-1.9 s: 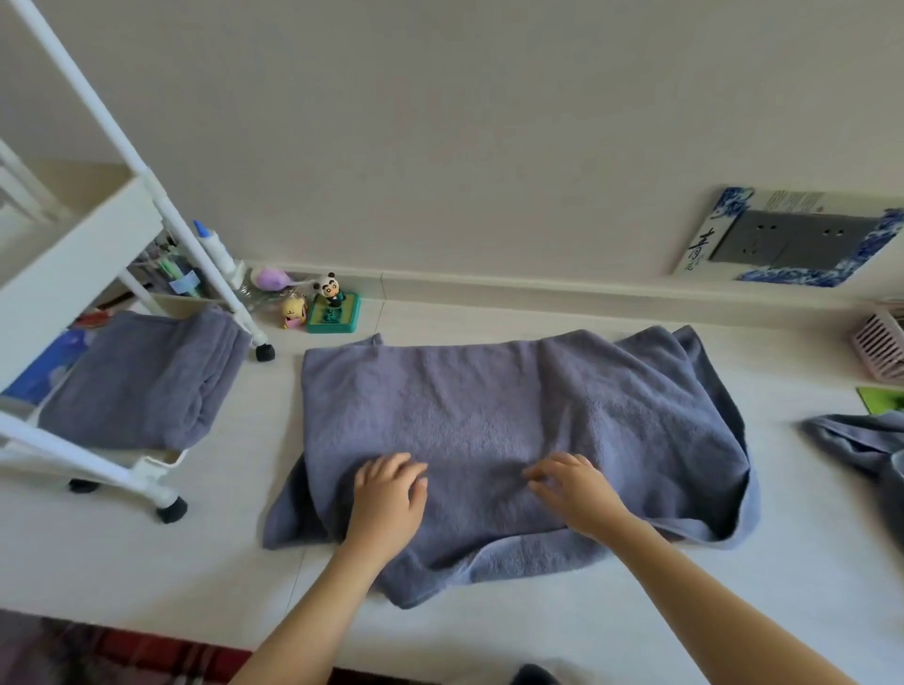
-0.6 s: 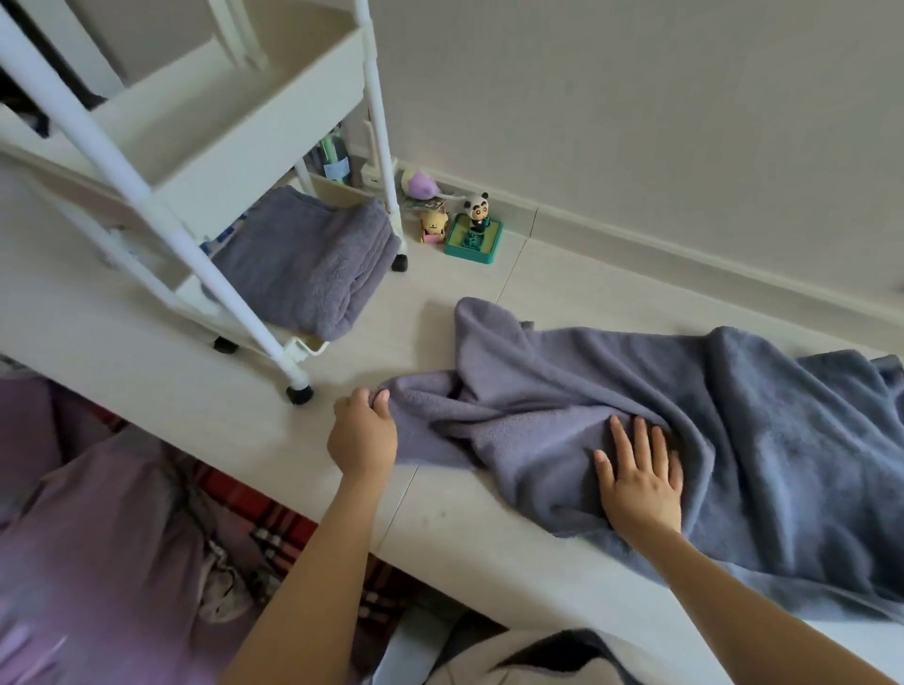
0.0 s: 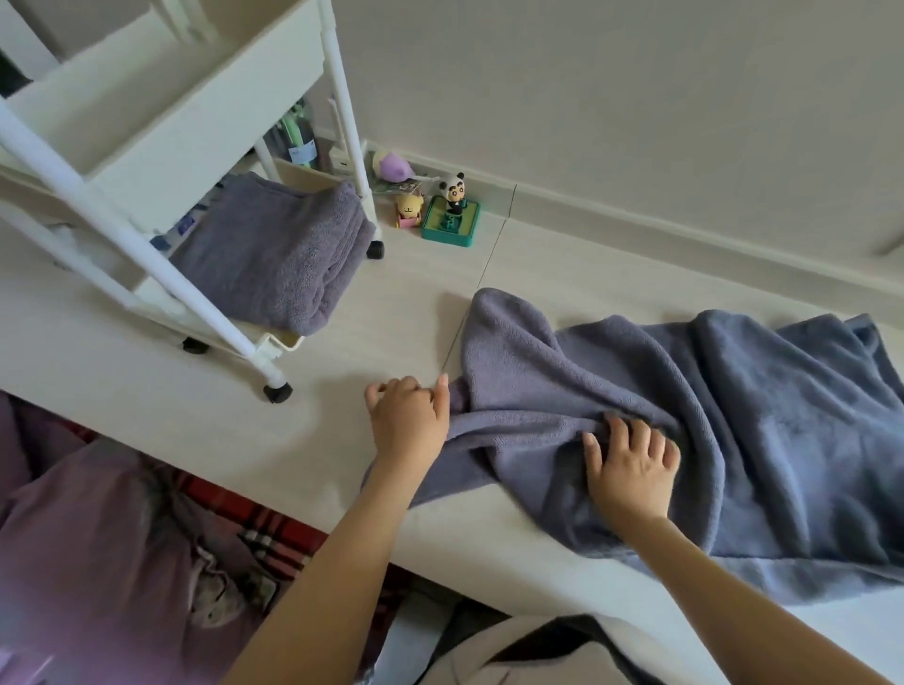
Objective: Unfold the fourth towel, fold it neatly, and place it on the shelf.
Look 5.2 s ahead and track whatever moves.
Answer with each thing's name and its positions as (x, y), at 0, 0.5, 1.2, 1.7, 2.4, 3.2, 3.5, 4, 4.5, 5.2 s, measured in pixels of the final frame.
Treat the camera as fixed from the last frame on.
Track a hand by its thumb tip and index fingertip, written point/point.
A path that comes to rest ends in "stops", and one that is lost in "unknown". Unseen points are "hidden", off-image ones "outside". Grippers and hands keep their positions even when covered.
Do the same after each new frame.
purple-gray towel: (678, 438) (672, 425) (652, 441) (654, 446) (646, 427) (621, 416) (611, 418) (627, 446) (659, 433) (642, 451)
left hand: (435, 375)/(426, 410) (423, 335)/(417, 346) (437, 334)/(412, 331) (496, 362)/(479, 356) (442, 331)/(431, 308) (458, 414)/(437, 369) (454, 414)/(427, 368) (565, 446)/(543, 392) (664, 443)/(644, 398) (712, 446)/(690, 400)
right hand: (589, 435)/(613, 429) (591, 421)/(619, 402) (560, 422)/(579, 399) (568, 424)/(585, 393) (570, 408)/(603, 384) (532, 451)/(565, 438) (599, 455)/(624, 423) (704, 490)/(743, 466) (811, 479)/(845, 452) (814, 577)/(818, 534)

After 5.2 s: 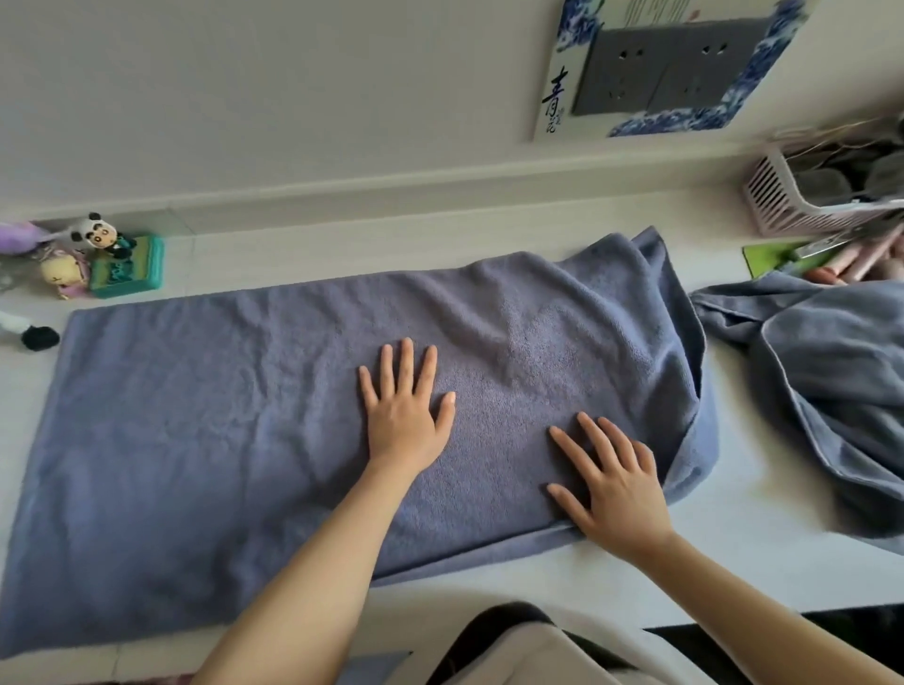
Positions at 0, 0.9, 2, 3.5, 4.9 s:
purple-gray towel: (381, 431) (393, 430) (598, 462) (789, 443) (706, 467)
left hand: (448, 393)/(426, 353) (565, 392)/(544, 340) (772, 363)/(765, 340) outside/(888, 281) outside
right hand: (552, 478)/(559, 431) (672, 399)/(693, 380) (833, 388)/(807, 391) outside outside

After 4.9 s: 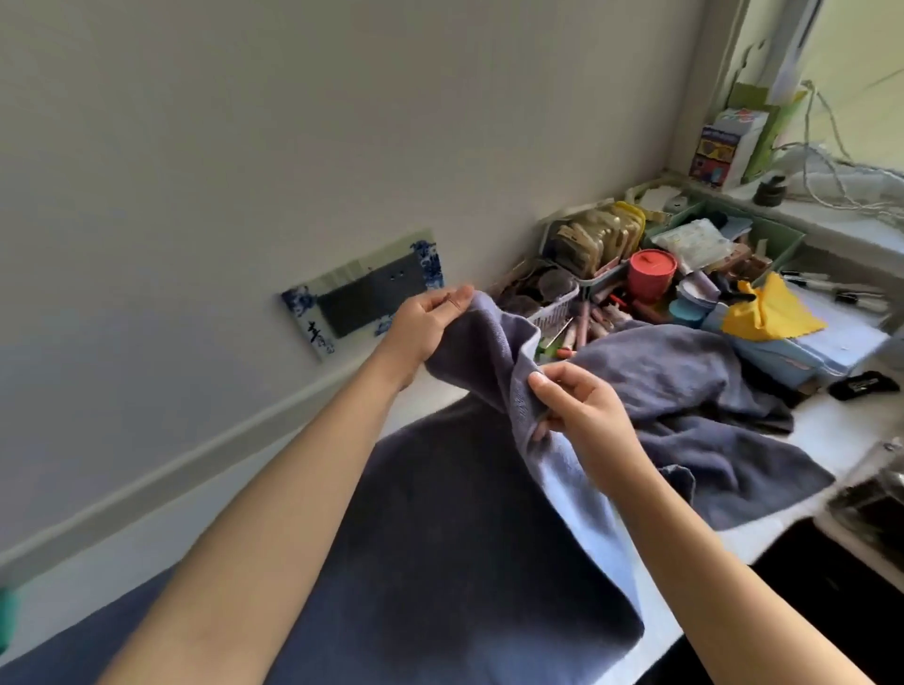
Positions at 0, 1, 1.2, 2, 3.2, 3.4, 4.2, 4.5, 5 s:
purple-gray towel: (445, 565) outside outside outside outside outside outside outside outside
left hand: (470, 288)/(480, 310) outside outside outside outside outside outside outside outside
right hand: (530, 377)/(523, 388) outside outside outside outside outside outside outside outside

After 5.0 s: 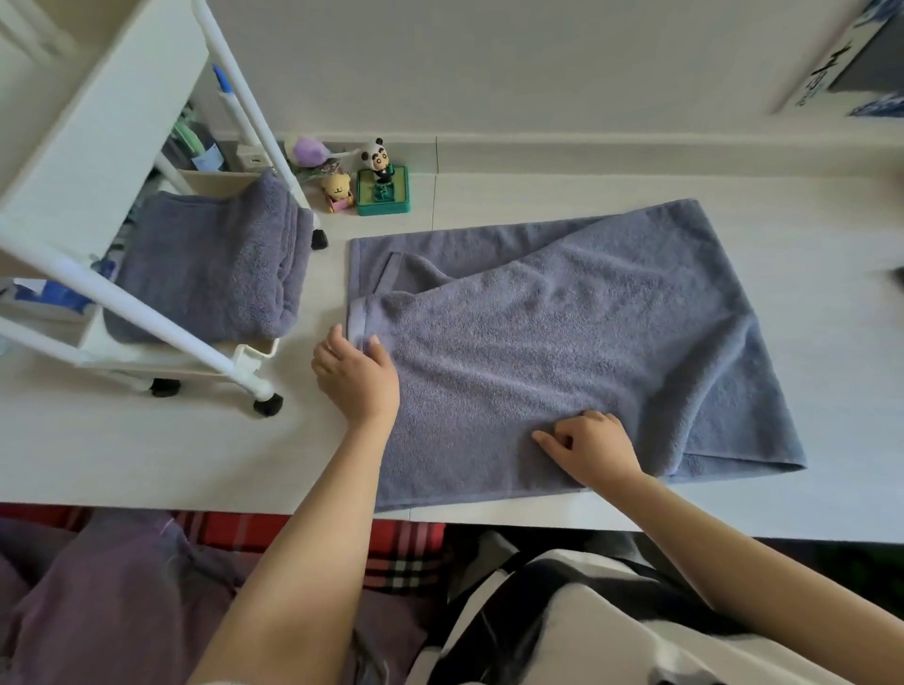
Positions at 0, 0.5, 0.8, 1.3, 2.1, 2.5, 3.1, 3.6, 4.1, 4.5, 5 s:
purple-gray towel: (551, 353) (557, 352) (563, 357) (568, 354) (575, 353) (603, 358) (641, 345) (679, 351) (697, 350) stops
left hand: (370, 342)/(340, 335) (486, 409)/(465, 366) (538, 411)/(516, 361) (607, 415)/(592, 375) (614, 412)/(605, 372) (660, 363)/(641, 337) (643, 338)/(625, 306) (626, 346)/(616, 308) (563, 349)/(546, 361) (491, 374)/(484, 385) (574, 406)/(566, 368)
right hand: (536, 431)/(574, 455) (543, 427)/(570, 451) (654, 414)/(651, 404) (779, 427)/(775, 415) (726, 431)/(729, 410) (785, 369)/(791, 334) (749, 362)/(739, 315) (737, 415)/(725, 357) (694, 414)/(679, 371) (692, 423)/(687, 377) (687, 437)/(704, 396)

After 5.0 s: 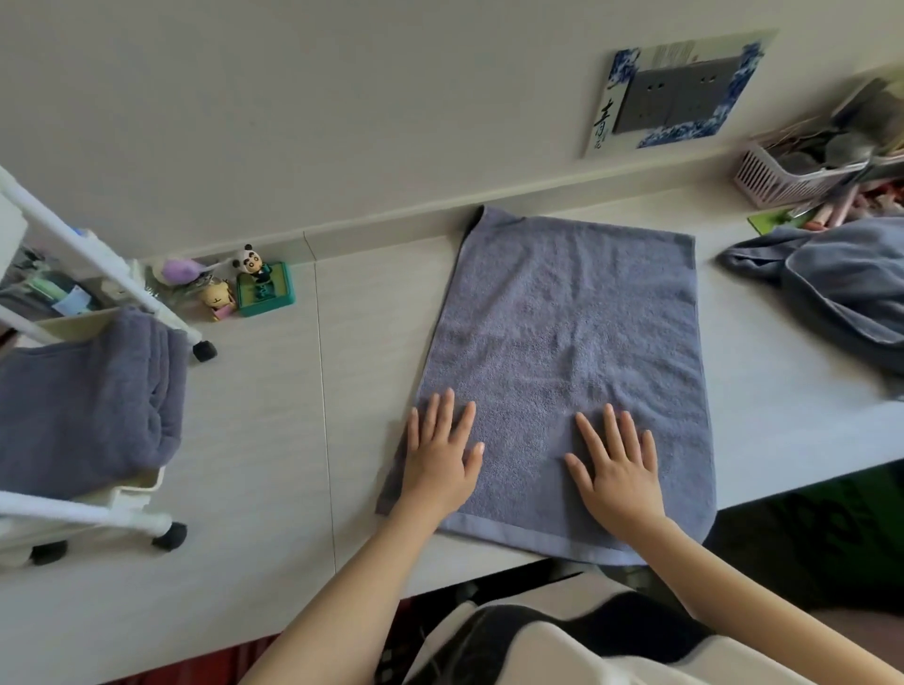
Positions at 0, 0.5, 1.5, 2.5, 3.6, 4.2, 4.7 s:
purple-gray towel: (565, 374) (567, 376) (590, 327) (581, 305) (587, 319) (579, 338) (574, 348)
left hand: (476, 449)/(465, 414) (454, 445)/(423, 416) (452, 313)/(439, 312) (475, 277)/(486, 272) (450, 335)/(439, 363) (438, 359)/(430, 376) (440, 379)/(428, 391)
right hand: (571, 453)/(585, 408) (636, 454)/(693, 431) (722, 356)/(725, 344) (703, 290)/(689, 298) (722, 370)/(735, 394) (722, 399)/(724, 424) (723, 404)/(726, 431)

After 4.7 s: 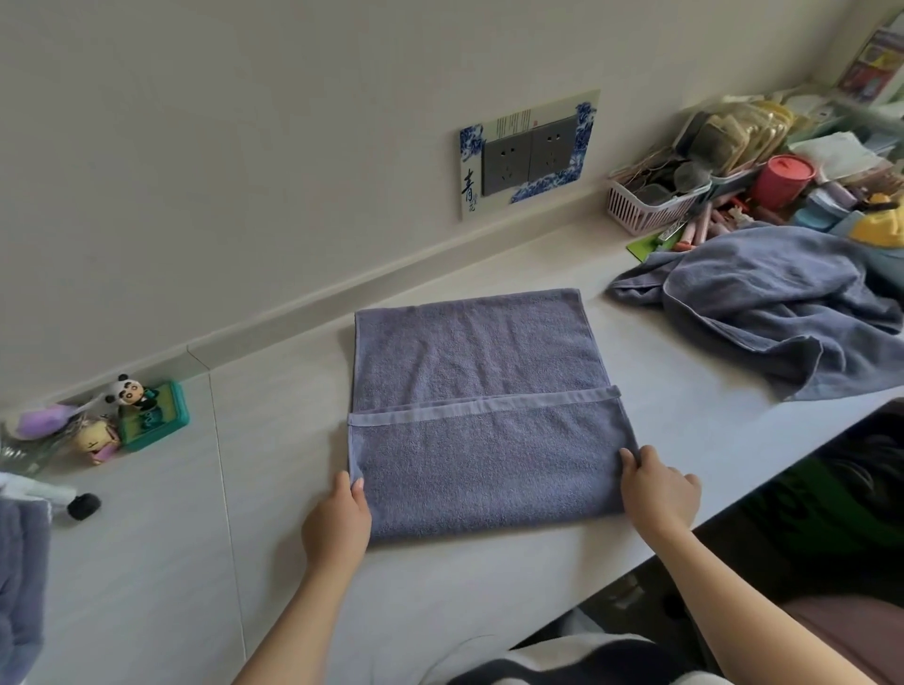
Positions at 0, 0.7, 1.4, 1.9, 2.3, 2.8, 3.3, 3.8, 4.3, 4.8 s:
purple-gray towel: (483, 417) (490, 415) (486, 409) (481, 471) (479, 441) (478, 436) (477, 436) (478, 431) (511, 423) (561, 406)
left hand: (354, 480)/(344, 495) (435, 497)/(423, 466) (446, 514)/(439, 504) (439, 516)/(427, 518) (424, 368)/(402, 391) (409, 380)/(404, 384) (413, 421)/(396, 401) (386, 434)/(333, 428) (444, 399)/(423, 400) (543, 346)/(487, 326)
right hand: (632, 445)/(641, 471) (565, 476)/(570, 453) (555, 503)/(561, 500) (568, 481)/(576, 481) (508, 351)/(521, 359) (503, 362)/(518, 360) (526, 390)/(532, 366) (477, 414)/(474, 382) (474, 403)/(459, 397) (608, 401)/(580, 407)

